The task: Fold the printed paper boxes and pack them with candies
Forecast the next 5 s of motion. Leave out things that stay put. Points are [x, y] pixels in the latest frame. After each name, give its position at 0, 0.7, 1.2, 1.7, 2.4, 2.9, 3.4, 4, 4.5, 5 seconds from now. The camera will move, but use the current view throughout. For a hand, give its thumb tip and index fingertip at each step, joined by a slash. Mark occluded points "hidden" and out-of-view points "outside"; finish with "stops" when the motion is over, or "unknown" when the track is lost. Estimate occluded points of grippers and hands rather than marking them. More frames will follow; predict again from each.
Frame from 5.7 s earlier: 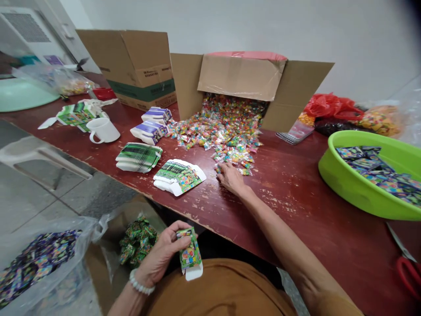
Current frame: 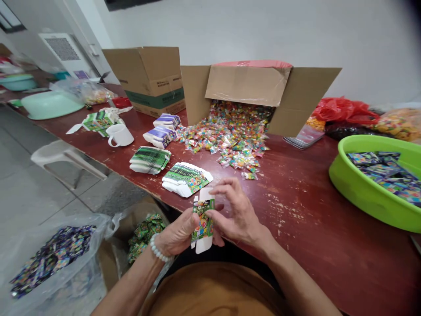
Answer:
green printed paper box: [203, 219] [202, 234] [201, 220] [214, 212] [211, 228] [212, 228] [215, 226] [211, 222] [212, 227] [213, 225]
left hand: [198, 217]/[222, 223] [210, 235]/[216, 249] [214, 219]/[214, 222] [215, 215]/[202, 193] [214, 212]/[210, 205] [208, 201]/[222, 204] [211, 203]/[220, 195] [205, 201]/[213, 192] [206, 200]/[216, 195] [208, 201]/[219, 197]
right hand: [209, 211]/[209, 194] [218, 228]/[209, 211] [214, 213]/[214, 194] [219, 202]/[223, 190] [216, 207]/[217, 211] [217, 209]/[220, 213] [216, 205]/[220, 209] [216, 208]/[219, 210] [215, 212]/[217, 213] [214, 207]/[217, 210]

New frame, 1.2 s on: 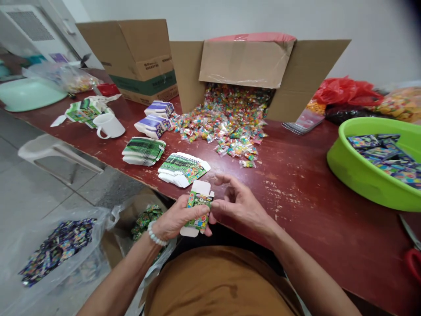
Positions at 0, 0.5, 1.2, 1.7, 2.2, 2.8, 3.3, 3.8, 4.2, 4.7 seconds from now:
green printed paper box: [198, 211] [211, 202] [209, 218] [210, 217] [212, 215] [208, 212] [209, 216] [211, 215] [210, 215] [210, 219]
left hand: [212, 208]/[212, 211] [213, 204]/[199, 183] [212, 202]/[207, 195] [206, 191]/[220, 193] [208, 192]/[217, 184] [203, 190]/[210, 181] [204, 190]/[214, 184] [205, 190]/[217, 186] [206, 192]/[216, 186] [214, 195]/[216, 187]
right hand: [212, 203]/[211, 184] [217, 191]/[220, 179] [214, 196]/[215, 199] [214, 198]/[218, 202] [213, 194]/[218, 198] [213, 197]/[217, 199] [212, 201]/[215, 202] [212, 197]/[215, 199] [211, 196]/[215, 200] [215, 198]/[212, 199]

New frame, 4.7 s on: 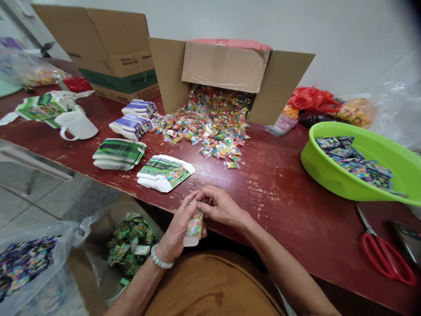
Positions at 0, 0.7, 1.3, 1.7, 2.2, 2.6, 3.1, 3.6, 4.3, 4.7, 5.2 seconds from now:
green printed paper box: [194, 226] [154, 262] [190, 221] [190, 222] [188, 222] [190, 221] [193, 224] [187, 220] [162, 231] hidden hidden
small clear candy packet: [232, 164] [229, 181] [189, 203] [190, 211] hidden hidden hidden hidden hidden hidden hidden
left hand: [198, 200]/[201, 192] [157, 265]/[164, 254] [201, 222]/[198, 206] [199, 224]/[200, 209] [189, 198]/[201, 206] [188, 195]/[201, 198] [188, 194]/[208, 193] [187, 193]/[197, 187] [161, 208]/[170, 203] [106, 228]/[100, 227] [137, 210]/[132, 199]
right hand: [199, 202]/[196, 204] [228, 185]/[229, 180] [195, 190]/[201, 190] [197, 202]/[196, 205] [197, 203]/[194, 192] [199, 205]/[194, 206] [195, 205]/[197, 210] [187, 245]/[186, 197] [163, 251]/[154, 217] [183, 175]/[191, 163] [183, 176]/[192, 166]

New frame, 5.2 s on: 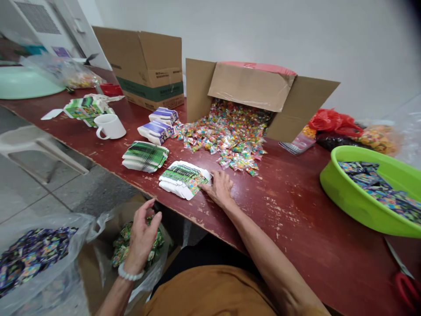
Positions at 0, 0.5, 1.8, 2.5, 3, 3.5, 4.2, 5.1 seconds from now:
green printed paper box: [196, 183] [196, 182] [209, 199] [216, 227] [220, 231] [220, 237] [221, 225] [224, 226]
green printed paper box: hidden hidden [215, 192] [225, 197] stops
left hand: [160, 211]/[155, 199] [191, 194]/[186, 180] [207, 205]/[206, 194] [234, 232]/[236, 228] [241, 248]/[237, 238] [236, 227]/[237, 242] [239, 223]/[235, 224] [226, 213]/[219, 205]
right hand: [202, 182]/[210, 174] [205, 179]/[211, 177] [212, 196]/[221, 190] [226, 210]/[228, 212] [230, 213]/[233, 216] [230, 219]/[231, 218] [230, 210]/[229, 207] [230, 205]/[229, 209]

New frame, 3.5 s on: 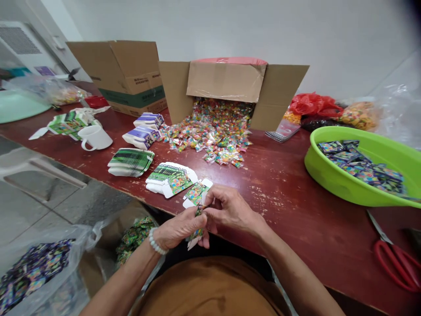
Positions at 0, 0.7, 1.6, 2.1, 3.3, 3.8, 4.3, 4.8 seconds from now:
green printed paper box: [197, 228] [199, 217] [202, 218] [201, 220] [200, 224] [185, 245] [186, 222] [196, 218]
small clear candy packet: [237, 163] [237, 163] [237, 163] [237, 163] [237, 163] [236, 176] [219, 191] [201, 202]
left hand: [206, 217]/[215, 231] [213, 214]/[214, 215] [202, 206]/[198, 200] [202, 203]/[196, 196] [199, 198]/[208, 196] [186, 242]/[186, 233] [192, 222]/[194, 211] [202, 218]/[203, 201]
right hand: [207, 211]/[207, 210] [206, 202]/[207, 200] [206, 198]/[208, 202] [206, 200]/[209, 202] [204, 206]/[201, 208] [234, 177]/[231, 176] [221, 189]/[217, 191] [207, 196]/[207, 191]

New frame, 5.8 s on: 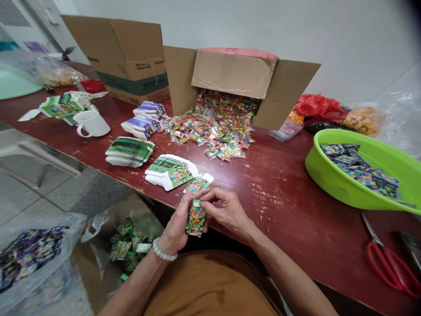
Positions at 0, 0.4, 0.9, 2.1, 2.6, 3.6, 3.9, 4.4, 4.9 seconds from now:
green printed paper box: [198, 184] [198, 184] [198, 184] [200, 198] [199, 213] [194, 231] [193, 220] [203, 206] [199, 209]
left hand: [192, 189]/[209, 189] [200, 195]/[210, 191] [192, 194]/[199, 196] [179, 207]/[178, 197] [197, 216]/[190, 210] [210, 244]/[210, 236] [213, 227]/[206, 228] [205, 208]/[200, 197] [201, 208]/[196, 190]
right hand: [202, 203]/[202, 206] [205, 202]/[204, 209] [188, 247]/[191, 192] [204, 199]/[207, 187] [204, 212]/[204, 199] [208, 232]/[199, 217] [203, 216]/[198, 184] [205, 198]/[204, 199] [205, 198]/[203, 192]

